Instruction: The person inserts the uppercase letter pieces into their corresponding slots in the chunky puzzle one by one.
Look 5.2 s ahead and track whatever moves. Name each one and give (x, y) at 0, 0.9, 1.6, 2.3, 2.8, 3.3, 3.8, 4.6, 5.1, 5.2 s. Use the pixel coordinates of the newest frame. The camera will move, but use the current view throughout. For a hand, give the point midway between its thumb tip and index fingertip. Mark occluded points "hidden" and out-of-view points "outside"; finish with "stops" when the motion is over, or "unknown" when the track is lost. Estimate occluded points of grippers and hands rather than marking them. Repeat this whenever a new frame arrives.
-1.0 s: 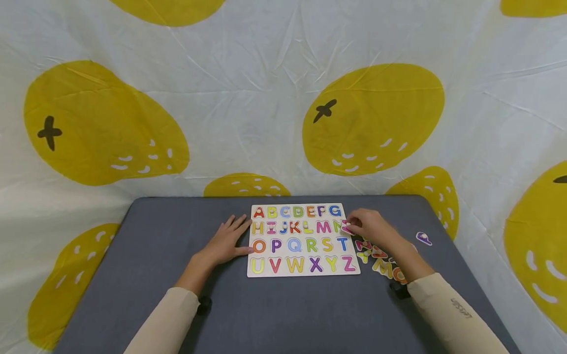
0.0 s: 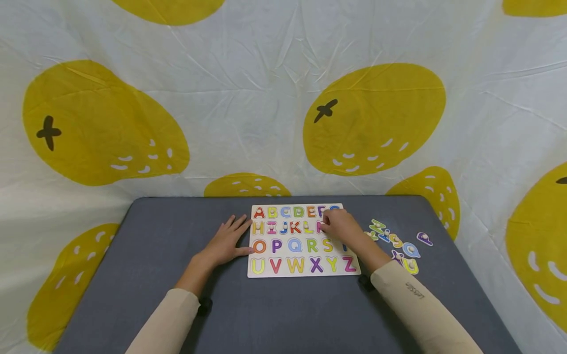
green letter N piece: (377, 226) (377, 226) (377, 226) (375, 225) (370, 222) (352, 220) (339, 226) stops
right hand: (329, 228) (350, 218) (384, 218) (382, 225) (378, 224) (359, 222) (344, 227) (344, 227) (368, 227) (374, 228)

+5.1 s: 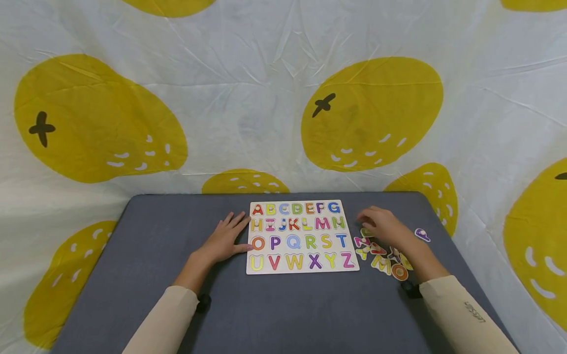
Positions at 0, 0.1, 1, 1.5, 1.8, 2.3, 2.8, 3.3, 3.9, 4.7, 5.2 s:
orange letter O piece: (400, 272) (400, 272) (400, 271) (398, 271) (394, 262) (366, 243) (329, 236) (289, 238) (258, 242) stops
right hand: (367, 224) (372, 224) (402, 267) (405, 273) (400, 265) (371, 248) (334, 240) (291, 241) (263, 244) (270, 237) (308, 233)

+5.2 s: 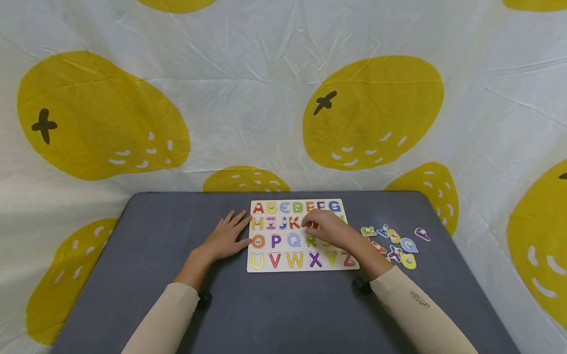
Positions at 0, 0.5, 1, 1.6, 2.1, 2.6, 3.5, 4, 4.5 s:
purple letter P piece: (423, 234) (423, 234) hidden hidden (422, 233) (420, 232) (371, 225) (319, 229) (284, 237)
right hand: (309, 231) (356, 233) (389, 236) (422, 237) (437, 236) (428, 233) (379, 227) (325, 230) (290, 237)

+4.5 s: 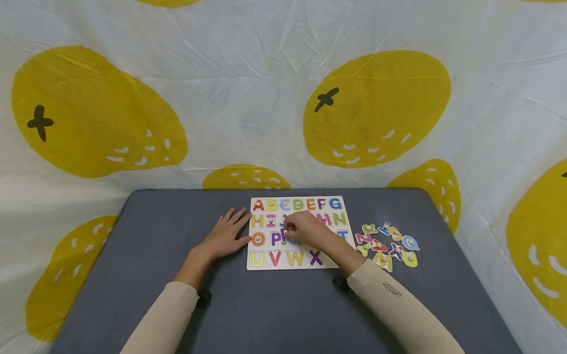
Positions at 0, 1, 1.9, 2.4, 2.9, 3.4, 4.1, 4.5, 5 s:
light blue letter Q piece: (410, 242) (410, 242) (410, 242) (410, 242) (409, 243) (407, 236) (357, 228) (318, 235) (294, 238)
right hand: (290, 235) (287, 234) (376, 234) (409, 240) (415, 245) (414, 238) (363, 231) (323, 236) (300, 241)

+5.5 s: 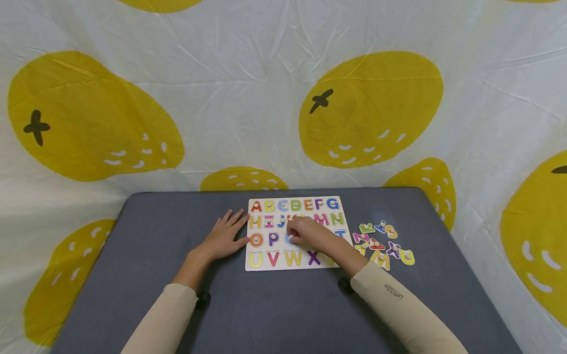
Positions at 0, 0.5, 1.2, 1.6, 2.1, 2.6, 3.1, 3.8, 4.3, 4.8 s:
green letter R piece: (367, 227) (367, 227) (367, 227) (367, 227) (365, 229) (363, 227) (341, 226) (312, 237) stops
right hand: (294, 240) (306, 235) (361, 228) (384, 230) (372, 229) (368, 228) (348, 231) (319, 238) (313, 238) (321, 235)

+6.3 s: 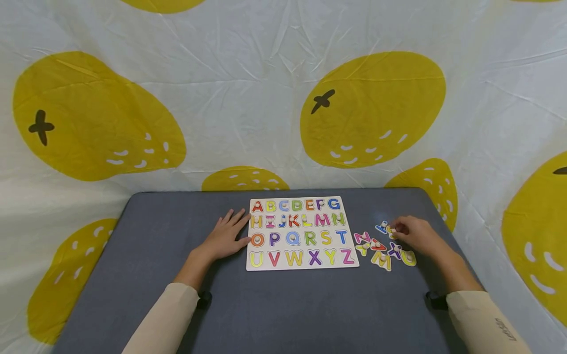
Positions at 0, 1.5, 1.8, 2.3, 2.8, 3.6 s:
yellow letter S piece: (392, 232) (347, 233) (334, 235) (325, 237) stops
right hand: (398, 233) (354, 233) (340, 236) (331, 240) (331, 239) (377, 223)

